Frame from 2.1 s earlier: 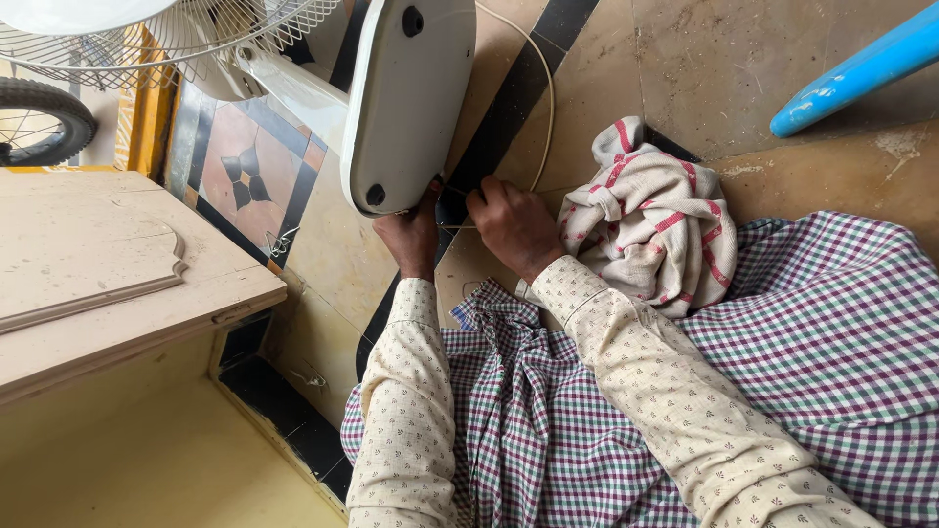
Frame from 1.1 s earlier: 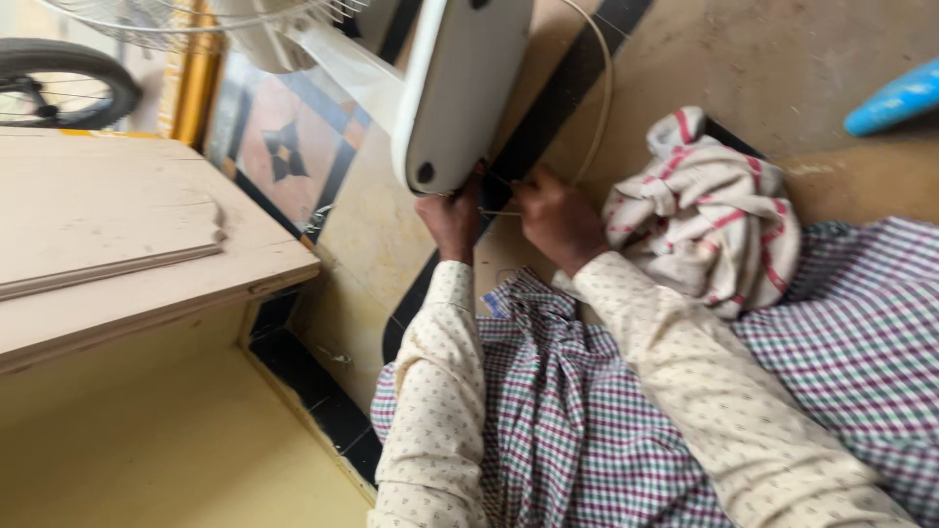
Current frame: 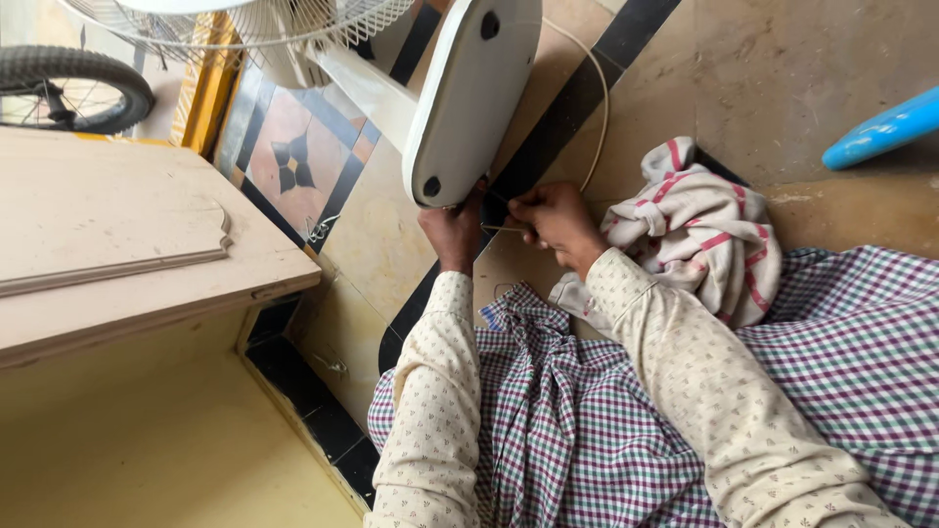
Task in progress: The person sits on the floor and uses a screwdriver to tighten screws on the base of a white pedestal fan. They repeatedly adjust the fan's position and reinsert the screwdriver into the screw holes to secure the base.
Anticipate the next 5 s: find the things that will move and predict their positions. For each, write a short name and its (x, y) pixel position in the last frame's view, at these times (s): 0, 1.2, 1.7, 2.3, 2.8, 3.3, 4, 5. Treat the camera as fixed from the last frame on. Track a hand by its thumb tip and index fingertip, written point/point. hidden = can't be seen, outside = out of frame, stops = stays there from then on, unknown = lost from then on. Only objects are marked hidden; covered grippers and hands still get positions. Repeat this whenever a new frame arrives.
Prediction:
right hand: (511, 206)/(511, 210) (531, 215)/(520, 195) (529, 212)/(517, 189) (511, 211)/(519, 198) (518, 206)/(521, 197) (506, 212)/(514, 201) (510, 209)/(509, 211) (511, 201)/(514, 203)

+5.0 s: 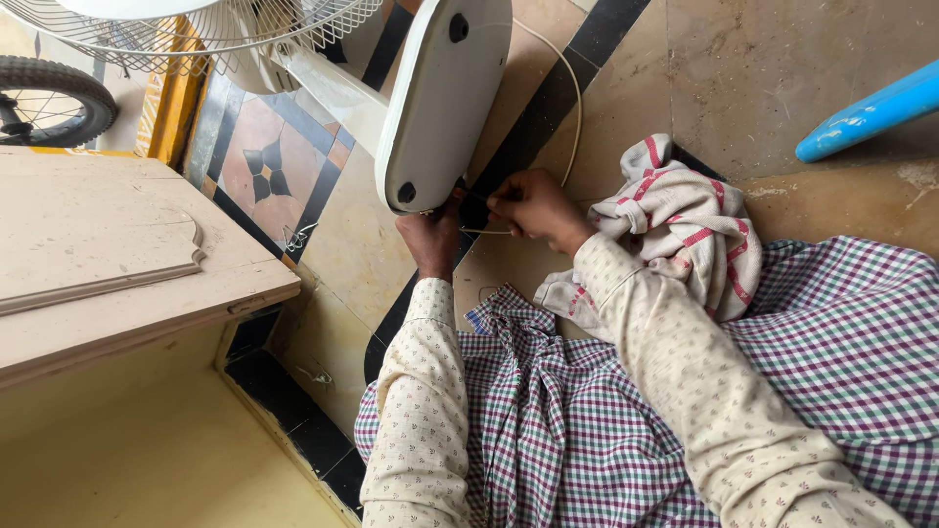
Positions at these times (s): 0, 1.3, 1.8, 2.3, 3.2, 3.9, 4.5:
black-handled screwdriver: (489, 202) (493, 205) (487, 180) (476, 167) (500, 199) stops
right hand: (491, 206)/(494, 207) (491, 215)/(498, 204) (481, 205)/(495, 188) (464, 189)/(470, 178) (521, 215)/(519, 204) (511, 214)/(513, 201) (511, 215)/(511, 201)

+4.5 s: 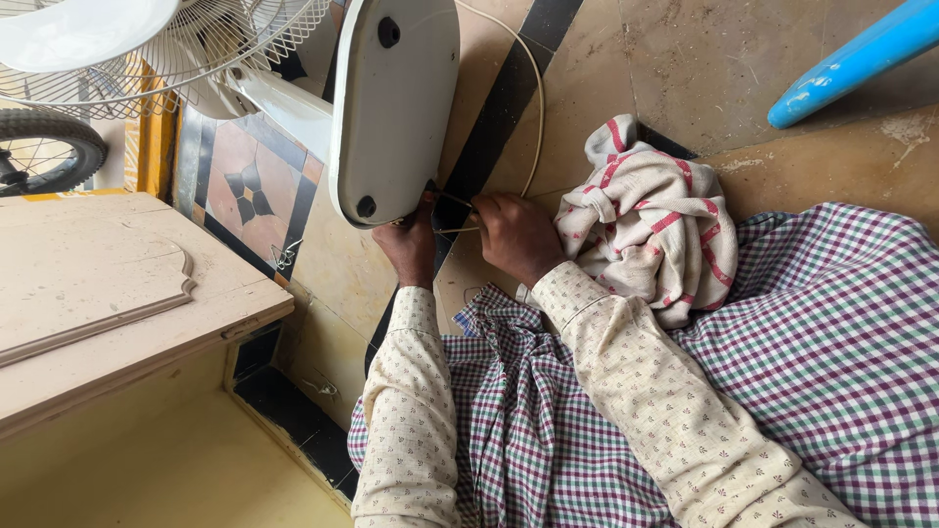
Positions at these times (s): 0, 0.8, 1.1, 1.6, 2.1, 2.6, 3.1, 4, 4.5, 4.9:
white pedestal fan: (273, 98) (274, 100) (272, 96) (274, 103) (249, 108) (227, 151) (244, 200) (230, 345) stops
black-handled screwdriver: (468, 205) (469, 202) (459, 194) (461, 199) (507, 117) (590, 111) (737, 120) hidden hidden hidden
left hand: (427, 193)/(416, 189) (425, 193)/(413, 191) (423, 190)/(410, 185) (424, 194)/(415, 192) (401, 193)/(291, 200) (368, 211)/(321, 200) (355, 280)/(317, 264) (647, 325)/(626, 283) unknown
right hand: (481, 218)/(479, 204) (477, 202)/(473, 204) (478, 205)/(467, 187) (465, 201)/(473, 212) (500, 123)/(514, 124) (579, 121)/(598, 114) (725, 146)/(751, 126) outside unknown

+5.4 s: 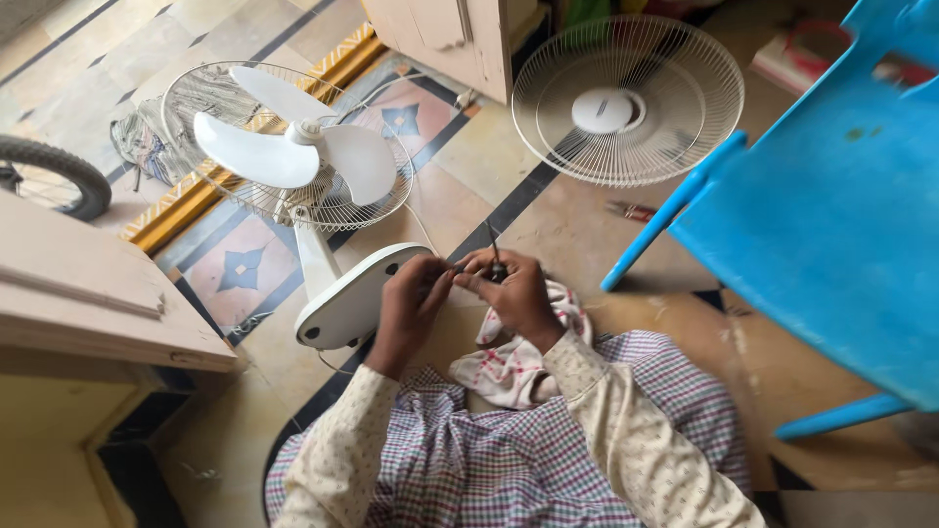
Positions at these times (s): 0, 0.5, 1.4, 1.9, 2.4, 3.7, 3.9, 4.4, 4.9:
white pedestal fan: (307, 232) (320, 204) (324, 221) (337, 223) (339, 208) (329, 203) (327, 203) (329, 197) (318, 212)
black-handled screwdriver: (496, 260) (483, 282) (475, 298) (456, 286) (449, 281) (435, 281) stops
small black rubber foot: (456, 270) (456, 289) hidden hidden hidden hidden hidden hidden hidden
left hand: (450, 275)/(444, 268) (426, 255)/(429, 232) (435, 267)/(430, 261) (443, 265)/(440, 268) (412, 265)/(415, 234) (382, 275)/(374, 249) (379, 275)/(373, 249) (392, 272)/(384, 229) (423, 275)/(426, 261)
right hand: (461, 279)/(467, 272) (455, 291)/(462, 296) (454, 307)/(459, 302) (434, 292)/(437, 290) (431, 290)/(435, 284) stops

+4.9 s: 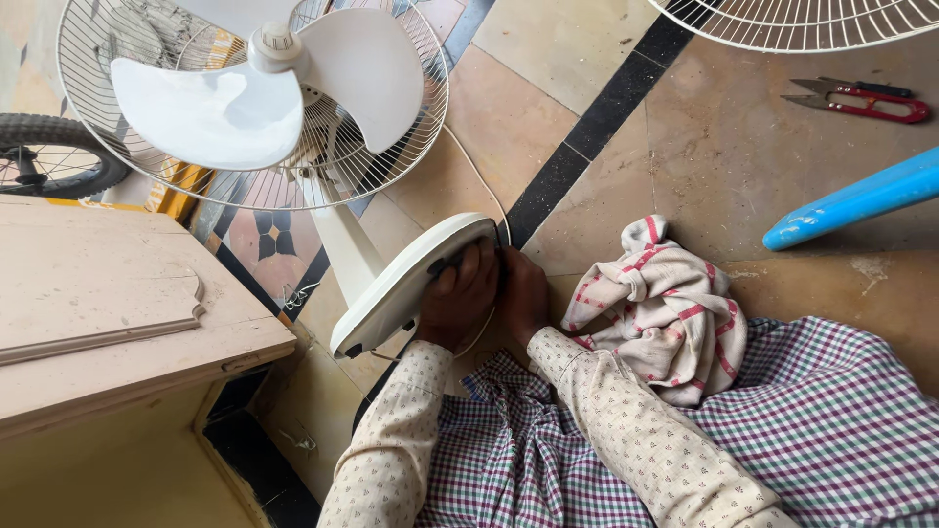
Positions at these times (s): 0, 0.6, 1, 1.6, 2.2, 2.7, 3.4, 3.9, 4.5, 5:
white pedestal fan: (323, 202) (314, 195) (317, 186) (329, 208) (329, 208) (330, 210) (311, 218) (306, 283) (303, 264) (312, 249)
black-handled screwdriver: (507, 257) (510, 262) (517, 267) (522, 266) (544, 230) (535, 233) (508, 107) (452, 168) (497, 156) (523, 179)
left hand: (485, 265)/(486, 244) (476, 271)/(470, 255) (474, 252)/(469, 239) (503, 289)/(500, 267) (341, 309)/(307, 305) (368, 311)/(384, 300) (360, 281)/(411, 270) (361, 310)/(382, 262) (282, 282)/(291, 274) (265, 293)/(224, 306)
right hand: (500, 265)/(498, 257) (503, 267)/(504, 258) (515, 287)/(520, 271) (512, 264)/(506, 262) (524, 241)/(523, 235) (514, 250)/(514, 241) (476, 155)/(465, 120) (448, 205)/(419, 176) (475, 200)/(454, 177) (512, 224)/(502, 199)

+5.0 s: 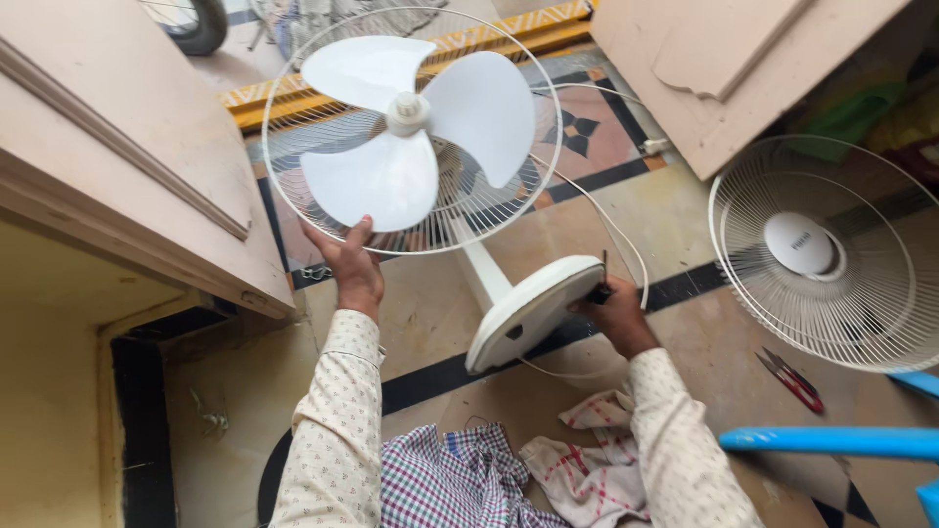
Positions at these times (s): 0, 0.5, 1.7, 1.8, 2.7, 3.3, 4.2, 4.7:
white pedestal fan: (458, 224) (518, 201) (511, 208) (508, 217) (545, 263) (545, 263) (545, 263) (575, 210)
black-handled screwdriver: (602, 285) (683, 249) (620, 290) (627, 288) (703, 375) (714, 419) (657, 372) (637, 328)
small black rubber foot: hidden hidden hidden hidden (656, 379) (670, 407) (635, 367) (622, 307)
left hand: (368, 225)/(303, 208) (423, 215)/(373, 199) (395, 248)/(390, 246) (399, 236)/(379, 226) (655, 394)/(650, 375) (663, 402)/(654, 393) (631, 373)/(637, 359) (618, 305)/(635, 257)
right hand: (572, 308)/(575, 288) (641, 278)/(644, 258) (602, 312)/(610, 265) (609, 308)/(616, 259) (660, 382)/(659, 367) (678, 422)/(681, 399) (631, 377)/(645, 358) (623, 318)/(636, 301)

